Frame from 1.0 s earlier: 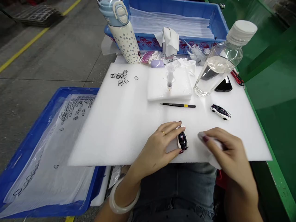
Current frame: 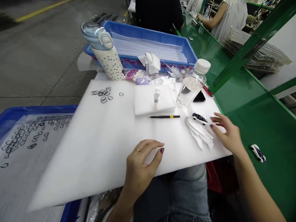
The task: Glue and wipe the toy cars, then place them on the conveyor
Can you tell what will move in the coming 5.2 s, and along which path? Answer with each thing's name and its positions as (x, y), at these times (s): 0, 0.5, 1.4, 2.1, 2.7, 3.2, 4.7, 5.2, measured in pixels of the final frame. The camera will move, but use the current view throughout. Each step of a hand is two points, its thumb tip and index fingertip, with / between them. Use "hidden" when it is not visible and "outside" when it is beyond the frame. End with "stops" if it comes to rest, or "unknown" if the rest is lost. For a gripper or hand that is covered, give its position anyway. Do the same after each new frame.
black and white toy car: (200, 118) (165, 146) (168, 151) (172, 150) (171, 150) (171, 154) (167, 145) (167, 145)
clear glue syringe: (157, 96) (157, 96) (164, 95) (197, 140) (197, 144) (170, 87) (160, 96) (160, 96)
left hand: (158, 148)/(164, 147) (159, 149)/(167, 138) (167, 159)/(172, 142) (172, 155)/(170, 141) (172, 154)/(170, 141) (170, 160)/(170, 144) (39, 136)/(33, 138) (96, 140)/(103, 138)

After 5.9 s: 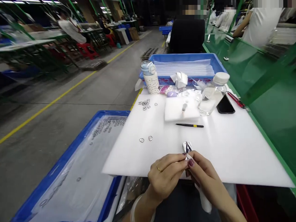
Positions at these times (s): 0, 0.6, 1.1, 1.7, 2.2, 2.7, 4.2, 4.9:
white wiping cloth: (201, 190) (200, 165) (193, 163) (207, 158) (206, 158) (207, 159) (205, 158) (205, 158)
small black-rimmed clear part: (187, 158) (178, 159) (179, 162) (195, 159) (195, 159) (195, 158) hidden hidden
left hand: (185, 163)/(190, 165) (177, 160)/(179, 155) (182, 162)/(182, 157) (193, 157)/(194, 154) (190, 156)/(190, 147) (190, 157)/(190, 148) (185, 155)/(189, 147) (187, 155)/(192, 143)
right hand: (187, 157)/(186, 168) (196, 158)/(191, 155) (195, 168)/(186, 164) (198, 152)/(195, 151) (198, 152)/(193, 151) (199, 151)/(195, 151) (195, 154)/(195, 155) (193, 153)/(194, 155)

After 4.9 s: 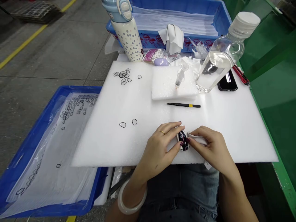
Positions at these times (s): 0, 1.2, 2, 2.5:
black and white toy car: (183, 139) (183, 140) (183, 140) (220, 131)
white wiping cloth: (200, 142) (199, 142) (227, 124) (232, 123)
left hand: (180, 140)/(186, 127) (180, 142)/(186, 127) (181, 142)/(186, 127) (173, 145)/(183, 127)
right hand: (187, 137)/(187, 139) (189, 138)/(188, 138) (218, 125)/(215, 122) (216, 134)/(222, 115)

